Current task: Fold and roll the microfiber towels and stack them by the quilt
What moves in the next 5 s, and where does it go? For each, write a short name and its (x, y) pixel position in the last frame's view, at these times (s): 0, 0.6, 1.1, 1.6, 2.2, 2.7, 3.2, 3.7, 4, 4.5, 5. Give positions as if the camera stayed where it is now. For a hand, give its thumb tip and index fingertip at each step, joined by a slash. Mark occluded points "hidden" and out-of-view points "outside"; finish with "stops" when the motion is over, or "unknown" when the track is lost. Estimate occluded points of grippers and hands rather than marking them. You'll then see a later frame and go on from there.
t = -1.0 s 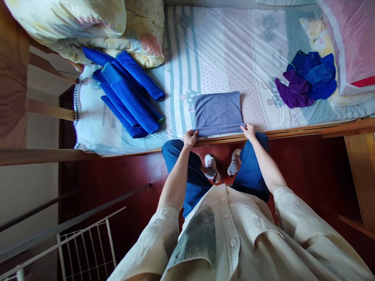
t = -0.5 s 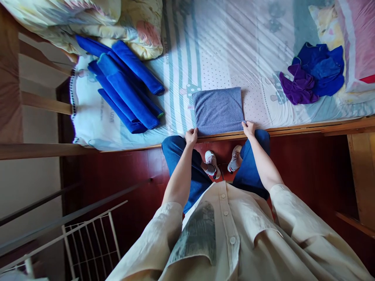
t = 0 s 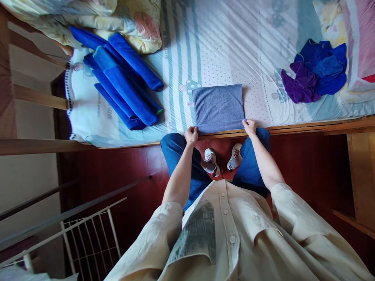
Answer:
left hand: (196, 126)/(196, 130) (196, 128)/(196, 130) (196, 127)/(195, 126) (202, 134)/(203, 123) (197, 132)/(203, 125) (197, 127)/(198, 121) (195, 124)/(194, 126) (195, 124)/(195, 127) (195, 125)/(194, 125) stops
right hand: (242, 120)/(246, 125) (243, 119)/(245, 125) (244, 118)/(244, 119) (240, 129)/(237, 120) (244, 126)/(238, 122) (241, 121)/(240, 117) (238, 117)/(246, 122) (239, 117)/(246, 122) stops

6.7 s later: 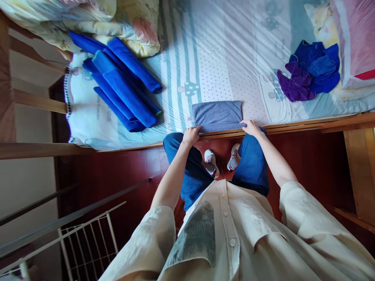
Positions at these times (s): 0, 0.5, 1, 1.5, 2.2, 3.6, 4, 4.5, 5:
left hand: (196, 133)/(202, 126) (196, 124)/(195, 120) (195, 124)/(195, 124) (195, 125)/(195, 125) (202, 129)/(202, 119) (196, 126)/(196, 120) (198, 118)/(194, 115) (193, 119)/(193, 120) (194, 118)/(193, 116)
right hand: (243, 126)/(238, 122) (237, 117)/(239, 116) (237, 116)/(243, 119) (239, 117)/(242, 121) (243, 123)/(238, 115) (240, 121)/(240, 117) (237, 115)/(240, 117) (240, 116)/(243, 120) (240, 115)/(241, 118)

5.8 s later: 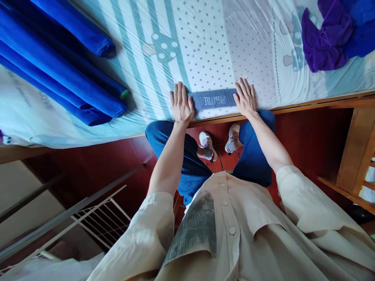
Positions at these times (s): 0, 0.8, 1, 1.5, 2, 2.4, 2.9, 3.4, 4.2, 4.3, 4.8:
gray-blue microfiber towel: (213, 99) (216, 97) (217, 96) (208, 88) (148, 46) outside outside outside (48, 11) stops
left hand: (194, 95)/(187, 83) (211, 114)/(208, 110) (206, 111)/(202, 109) (207, 96)/(198, 94) unknown
right hand: (234, 93)/(234, 82) (192, 113)/(183, 91) (192, 113)/(184, 93) (189, 96)/(183, 84) unknown

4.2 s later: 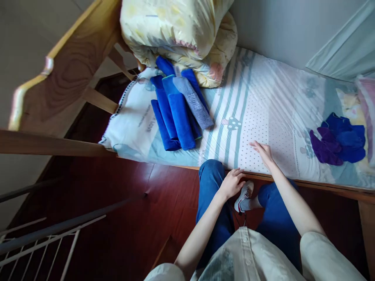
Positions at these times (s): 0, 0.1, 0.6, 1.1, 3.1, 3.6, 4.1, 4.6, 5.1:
purple microfiber towel: (326, 147) (326, 147) (326, 147) (326, 148) (206, 220) (213, 264) outside (366, 246) (348, 233)
left hand: (242, 179)/(245, 172) (241, 181)/(244, 175) (248, 169)/(252, 164) (245, 169)/(252, 162) unknown
right hand: (253, 140)/(251, 143) (282, 158)/(280, 162) (320, 170)/(321, 166) (326, 149)/(328, 144) (353, 228)/(345, 223) outside/(369, 264) outside/(372, 237) outside outside

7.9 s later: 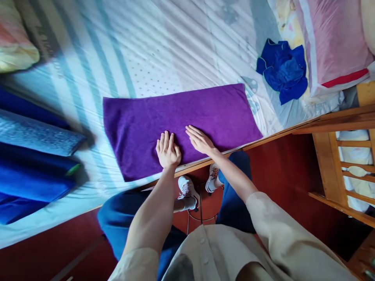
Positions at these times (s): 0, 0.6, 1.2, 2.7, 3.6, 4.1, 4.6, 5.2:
left hand: (175, 144)/(172, 132) (175, 146)/(172, 133) (139, 158)/(127, 148) (125, 112)/(115, 103) (166, 141)/(159, 129) (168, 143)/(159, 130) (133, 100)/(118, 90) (143, 181)/(126, 175)
right hand: (191, 138)/(183, 133) (242, 120)/(240, 111) (241, 121)/(240, 110) (241, 120)/(240, 111) (238, 118)/(237, 109) (232, 93)/(236, 84) (240, 94)/(244, 86) (258, 135)/(258, 129)

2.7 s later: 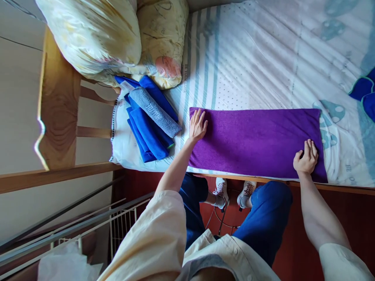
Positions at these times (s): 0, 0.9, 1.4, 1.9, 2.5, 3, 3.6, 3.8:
left hand: (205, 119)/(202, 111) (221, 147)/(220, 135) (221, 148)/(219, 136) (212, 112)/(207, 103) (197, 171)/(190, 161) (228, 213)/(225, 195) (227, 201)/(222, 184) (228, 195)/(226, 182)
right hand: (299, 151)/(302, 140) (297, 148)/(300, 137) (300, 118)/(309, 109) (310, 121)/(319, 112) (319, 177)/(323, 169) (251, 224)/(261, 206) (238, 204)/(231, 198) (243, 185)/(242, 180)

